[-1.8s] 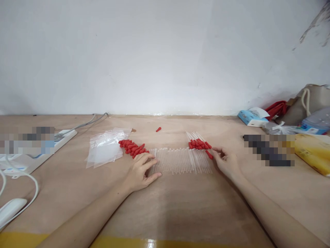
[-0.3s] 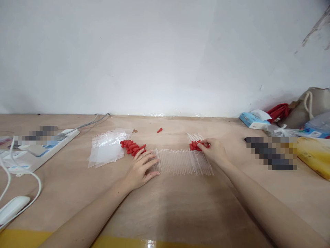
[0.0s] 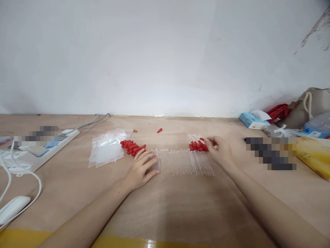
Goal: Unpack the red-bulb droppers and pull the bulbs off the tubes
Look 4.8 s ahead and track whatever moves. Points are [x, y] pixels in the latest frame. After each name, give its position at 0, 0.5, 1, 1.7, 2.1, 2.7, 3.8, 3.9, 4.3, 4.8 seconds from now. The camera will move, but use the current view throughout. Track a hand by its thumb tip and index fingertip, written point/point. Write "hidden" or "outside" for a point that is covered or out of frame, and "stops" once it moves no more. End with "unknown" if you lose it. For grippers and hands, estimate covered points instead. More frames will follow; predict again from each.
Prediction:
red rubber bulb: [209, 143] [181, 172] [180, 176] [209, 155] [213, 156] [215, 155] hidden hidden hidden hidden
clear dropper tube: [201, 138] [170, 171] [171, 176] [153, 152] [151, 156] [154, 160] hidden hidden hidden hidden
left hand: [158, 170]/[160, 160] [167, 175]/[171, 167] [168, 175]/[168, 174] [145, 159]/[151, 150] [150, 158]/[153, 159] [155, 165]/[156, 159] [166, 171]/[172, 163] [170, 171]/[175, 166] [172, 168]/[173, 167] [170, 169]/[172, 170]
right hand: [206, 140]/[205, 142] [188, 173]/[184, 170] [184, 177]/[180, 175] [212, 156]/[207, 153] [212, 158]/[212, 159] [210, 152]/[209, 151] [191, 173]/[189, 172] [189, 172]/[187, 172] [186, 167]/[183, 167] [184, 169]/[182, 168]

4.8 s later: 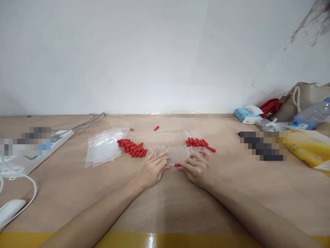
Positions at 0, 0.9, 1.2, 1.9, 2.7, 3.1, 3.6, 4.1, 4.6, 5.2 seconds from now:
red rubber bulb: [178, 165] [211, 145] [212, 148] hidden hidden hidden hidden hidden hidden hidden
clear dropper tube: [169, 165] [156, 144] [156, 154] hidden hidden hidden hidden hidden hidden hidden
red rubber bulb: hidden hidden hidden hidden [195, 136] [176, 157] [176, 164] [206, 144] [210, 149] hidden
clear dropper tube: hidden hidden hidden hidden [188, 129] [167, 159] [168, 164] [157, 148] [156, 156] hidden
left hand: [167, 165]/[170, 166] [152, 149]/[157, 142] [156, 153]/[158, 153] [163, 171]/[167, 156] [156, 164]/[163, 155] [166, 160]/[171, 154] [167, 163]/[171, 164] [154, 154]/[159, 145] [156, 156]/[160, 157] [165, 172]/[168, 156]
right hand: [181, 165]/[179, 164] [209, 147]/[210, 142] [206, 149]/[209, 150] [208, 148]/[210, 153] [197, 137]/[195, 138] [180, 158]/[176, 157] [177, 164]/[176, 165] [206, 145]/[202, 141] [208, 151]/[209, 151] [201, 146]/[200, 144]

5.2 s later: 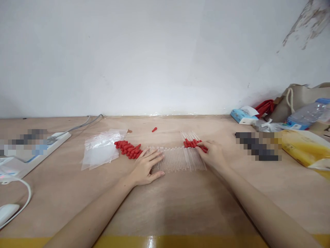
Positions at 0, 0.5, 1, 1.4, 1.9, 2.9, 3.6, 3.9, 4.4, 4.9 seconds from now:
red rubber bulb: hidden [189, 141] [184, 157] [177, 166] [177, 169] [206, 152] hidden hidden hidden hidden
clear dropper tube: hidden [184, 136] [169, 156] [167, 165] [168, 168] [161, 159] hidden hidden hidden hidden
red rubber bulb: hidden hidden hidden hidden hidden hidden hidden [195, 143] [184, 149] [175, 164]
clear dropper tube: hidden hidden hidden hidden hidden hidden hidden [190, 136] [176, 141] [166, 163]
left hand: [163, 174]/[166, 157] [161, 171]/[165, 159] [159, 163]/[160, 149] [165, 166]/[168, 164] [163, 167]/[167, 168] [161, 162]/[164, 160] [161, 170]/[166, 159] [160, 170]/[166, 159] [159, 161]/[160, 146] [164, 164]/[167, 162]
right hand: [199, 147]/[197, 145] [188, 140]/[189, 144] [187, 157]/[185, 157] [177, 167]/[177, 164] [180, 168]/[179, 169] [201, 151]/[203, 151] [195, 146]/[196, 144] [195, 145]/[194, 145] [188, 152]/[185, 151] [176, 168]/[176, 164]

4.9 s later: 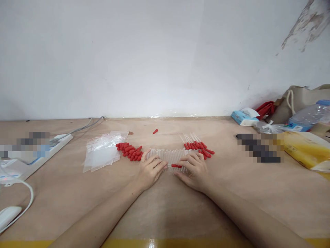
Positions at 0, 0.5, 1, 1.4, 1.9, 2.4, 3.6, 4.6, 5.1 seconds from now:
red rubber bulb: [176, 166] [177, 167] [205, 146] [211, 148] [210, 151] hidden hidden hidden hidden
clear dropper tube: [167, 165] [169, 167] [154, 150] [154, 157] [156, 161] hidden hidden hidden hidden
red rubber bulb: hidden hidden hidden hidden hidden [201, 145] [176, 169] [177, 172] [198, 149]
clear dropper tube: hidden hidden hidden hidden hidden [195, 138] [168, 169] [169, 171] [157, 152]
left hand: [165, 166]/[167, 164] [165, 167]/[169, 167] [150, 157]/[155, 148] [152, 158]/[156, 154] [155, 162]/[158, 158] [152, 158]/[156, 154] [166, 168]/[167, 168] [168, 171]/[169, 172] [152, 158]/[157, 151]
right hand: [177, 170]/[177, 166] [181, 167]/[178, 168] [205, 147]/[201, 144] [209, 149]/[212, 149] [210, 147]/[209, 147] [198, 145]/[196, 145] [181, 168]/[177, 168] [181, 173]/[180, 175] [199, 151]/[195, 147]

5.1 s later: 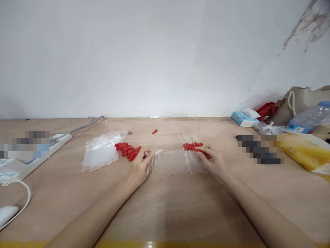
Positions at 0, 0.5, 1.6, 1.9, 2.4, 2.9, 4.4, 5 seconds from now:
red rubber bulb: [198, 149] [207, 152] hidden hidden hidden hidden hidden hidden
red rubber bulb: hidden hidden [200, 142] [199, 143] [195, 148] [178, 168] [208, 152] hidden
clear dropper tube: hidden hidden [194, 136] [193, 138] [185, 142] [170, 168] [166, 161] hidden
left hand: [151, 158]/[157, 151] [158, 161]/[163, 158] [162, 167]/[164, 160] [163, 167]/[165, 160] [161, 164]/[163, 152] [168, 168]/[170, 168] [168, 171]/[170, 161] [165, 172]/[170, 162]
right hand: [199, 152]/[195, 148] [206, 151]/[207, 151] [202, 139]/[204, 145] [201, 141]/[203, 146] [191, 152]/[192, 151] [180, 169]/[178, 168] [204, 153]/[205, 151] [184, 145]/[187, 147]

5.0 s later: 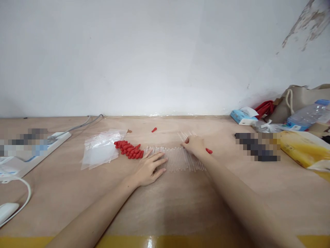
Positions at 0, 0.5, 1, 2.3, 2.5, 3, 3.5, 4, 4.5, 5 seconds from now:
red rubber bulb: [187, 141] [187, 137] [177, 166] [208, 148] [208, 150] hidden hidden hidden hidden hidden
clear dropper tube: [182, 136] [180, 133] [170, 165] [159, 155] [161, 157] hidden hidden hidden hidden hidden
red rubber bulb: hidden hidden hidden hidden hidden [201, 137] [200, 139] [179, 165] [177, 169] [188, 162]
clear dropper tube: hidden hidden hidden hidden hidden [195, 135] [194, 135] [169, 164] [169, 168] [162, 162]
left hand: [164, 169]/[168, 160] [162, 166]/[166, 153] [168, 167]/[171, 164] [158, 157]/[161, 152] [163, 163]/[163, 151] [167, 174]/[167, 156] [165, 171]/[167, 156] [165, 166]/[169, 160] [166, 168]/[168, 168] [158, 165]/[161, 165]
right hand: [183, 143]/[186, 145] [188, 138]/[187, 139] [179, 166]/[178, 166] [204, 149]/[205, 148] [203, 150]/[205, 150] [194, 141]/[200, 142] [194, 138]/[198, 142] [180, 166]/[180, 167] [181, 167]/[181, 169] [189, 163]/[187, 163]

